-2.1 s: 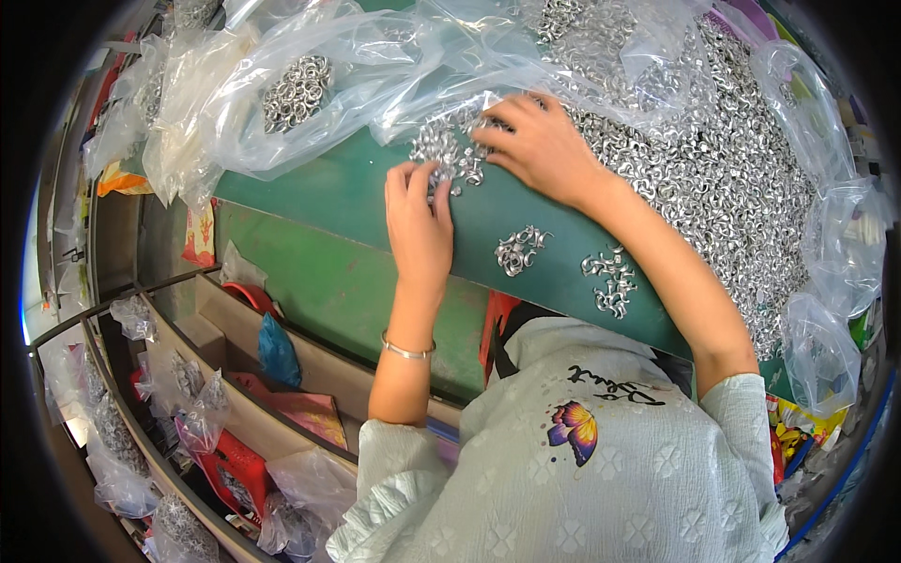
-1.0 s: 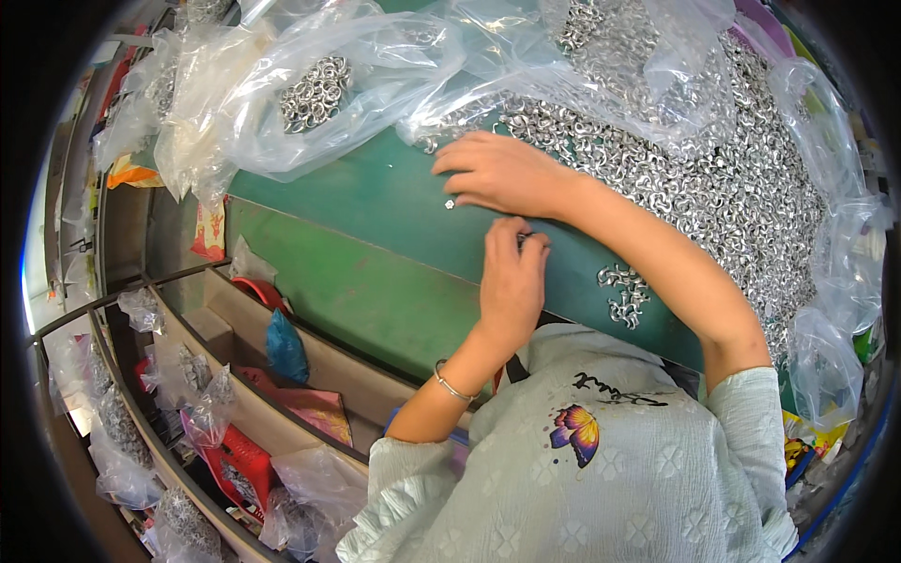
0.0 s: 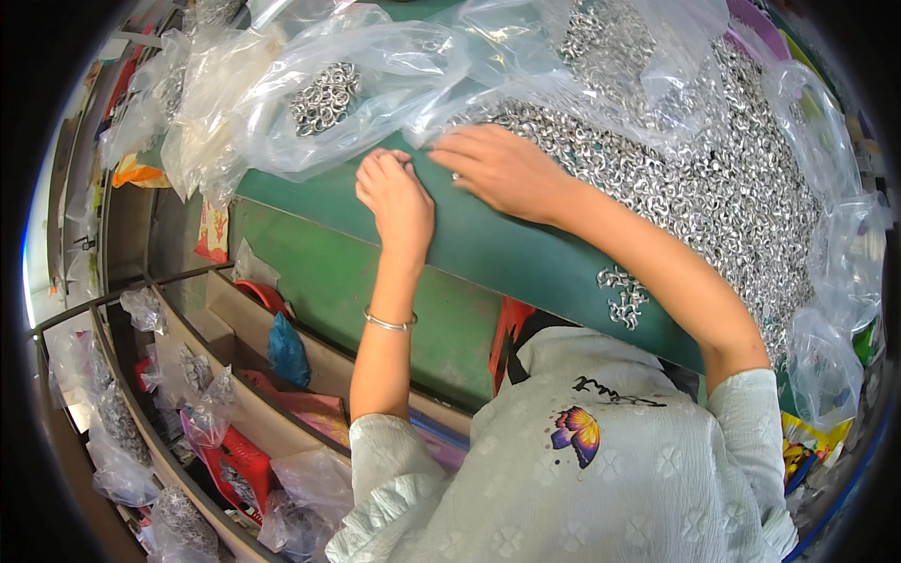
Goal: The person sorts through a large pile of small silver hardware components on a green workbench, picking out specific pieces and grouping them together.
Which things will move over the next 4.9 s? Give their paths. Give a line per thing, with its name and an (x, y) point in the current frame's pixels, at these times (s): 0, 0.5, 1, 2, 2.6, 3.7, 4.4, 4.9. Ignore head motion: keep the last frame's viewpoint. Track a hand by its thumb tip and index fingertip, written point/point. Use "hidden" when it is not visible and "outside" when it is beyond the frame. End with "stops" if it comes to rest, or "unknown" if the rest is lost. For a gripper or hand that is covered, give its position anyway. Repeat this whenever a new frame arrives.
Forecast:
left hand: (409, 168)/(403, 161) (467, 199)/(463, 181) (603, 292)/(616, 272) (469, 190)/(459, 171) (501, 241)/(500, 225) (496, 215)/(500, 190) (523, 205)/(525, 190) (516, 244)/(512, 227)
right hand: (459, 181)/(443, 156) (597, 232)/(587, 207) (624, 260)/(625, 250) (539, 204)/(528, 165) (528, 187)/(522, 180) (547, 193)/(540, 166) (566, 186)/(559, 170) (542, 209)/(542, 199)

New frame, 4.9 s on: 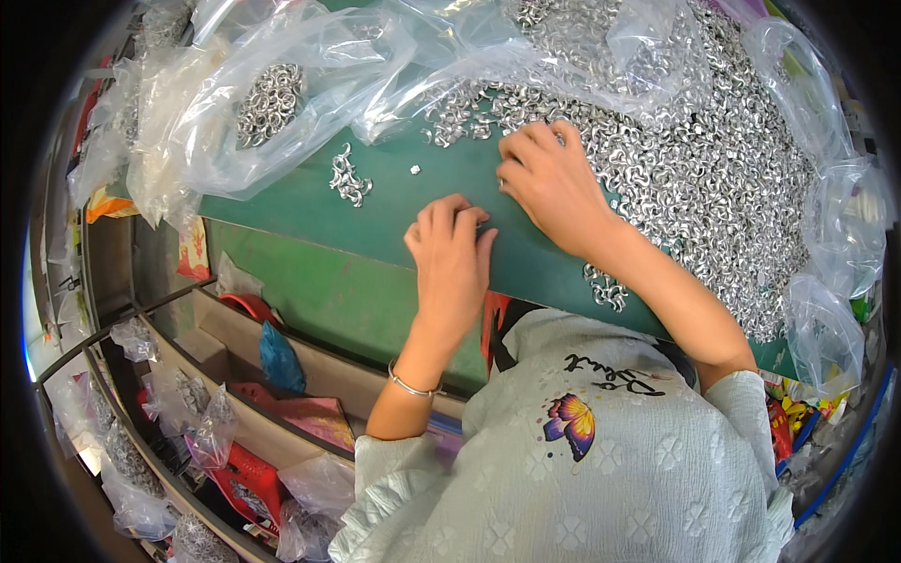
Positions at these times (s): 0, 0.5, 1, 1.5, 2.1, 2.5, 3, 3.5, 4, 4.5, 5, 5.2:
left hand: (487, 231)/(480, 214) (505, 201)/(497, 183) (510, 182)/(505, 176) (474, 192)/(468, 189) (506, 243)/(506, 230) (470, 243)/(474, 224) (472, 246)/(466, 224) (441, 199)/(428, 177) (464, 216)/(455, 195) (477, 217)/(476, 193) (484, 212)/(483, 188) (505, 218)/(513, 194)
right hand: (512, 191)/(509, 180) (567, 223)/(563, 204) (583, 236)/(578, 219) (579, 233)/(576, 215) (569, 226)/(563, 209) (556, 230)/(548, 209) (526, 156)/(519, 128) (564, 213)/(551, 188) (508, 192)/(505, 177) (535, 191)/(534, 183) (530, 196)/(532, 188) (540, 186)/(540, 175)

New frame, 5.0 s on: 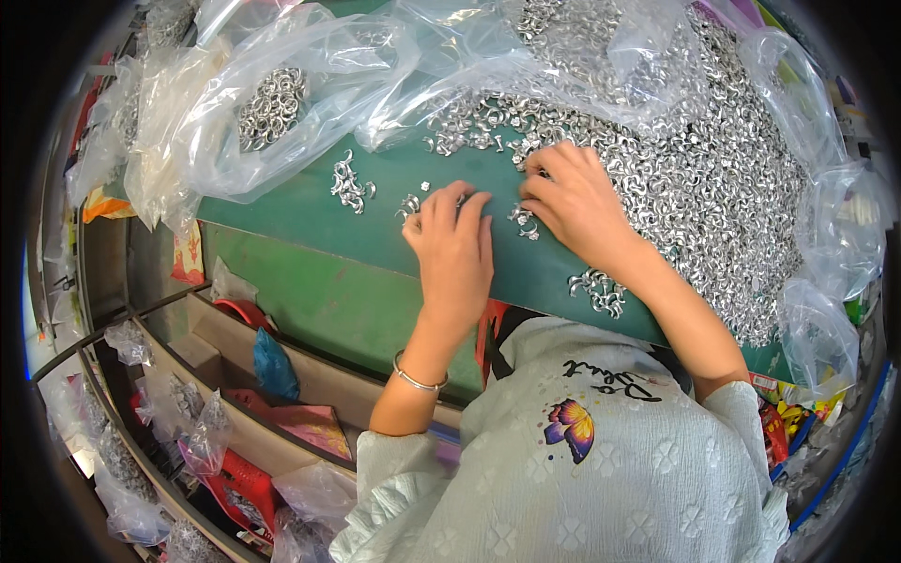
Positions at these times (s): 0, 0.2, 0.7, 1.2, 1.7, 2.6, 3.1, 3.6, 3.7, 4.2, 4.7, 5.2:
small bunch of silver hooks: (349, 184) (349, 184) (349, 184) (349, 184) (349, 184) (349, 184) (349, 184) (335, 167) (333, 180) stops
small group of curved silver pieces: (410, 207) (410, 207) (418, 209) (426, 212) (427, 216) (431, 213) (382, 199) (353, 172) hidden hidden hidden hidden
left hand: (484, 220)/(483, 196) (504, 226)/(513, 202) (478, 219)/(482, 198) (422, 225)/(411, 201) (459, 229)/(441, 214) (458, 219)/(457, 199) (434, 203)/(396, 174) (381, 157)/(315, 145) (388, 175)/(330, 160) (502, 245)/(501, 220) (438, 231)/(439, 215) (467, 230)/(460, 202)
right hand: (529, 204)/(531, 196) (539, 194)/(539, 184) (533, 231)/(537, 219) (484, 236)/(478, 229) (467, 193)/(452, 181) (496, 236)/(486, 211) (487, 236)/(480, 213) (489, 236)/(483, 215) (496, 237)/(488, 213) (499, 199)/(480, 164) (539, 191)/(525, 163) (572, 182)/(569, 163)

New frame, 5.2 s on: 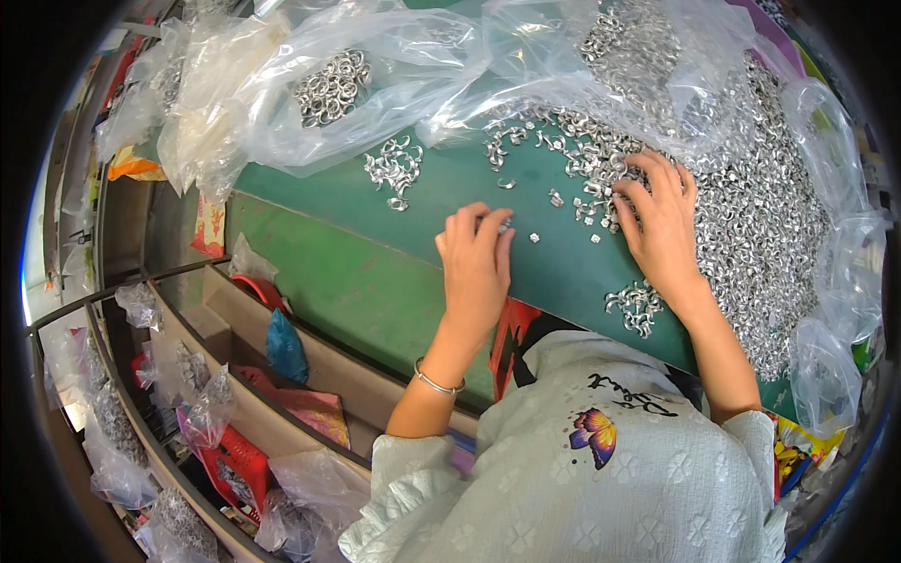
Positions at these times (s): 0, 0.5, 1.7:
left hand: (512, 236)/(510, 208) (510, 244)/(508, 209) (525, 241)/(523, 233)
right hand: (617, 203)/(617, 185) (583, 237)/(576, 201) (606, 258)/(599, 243)

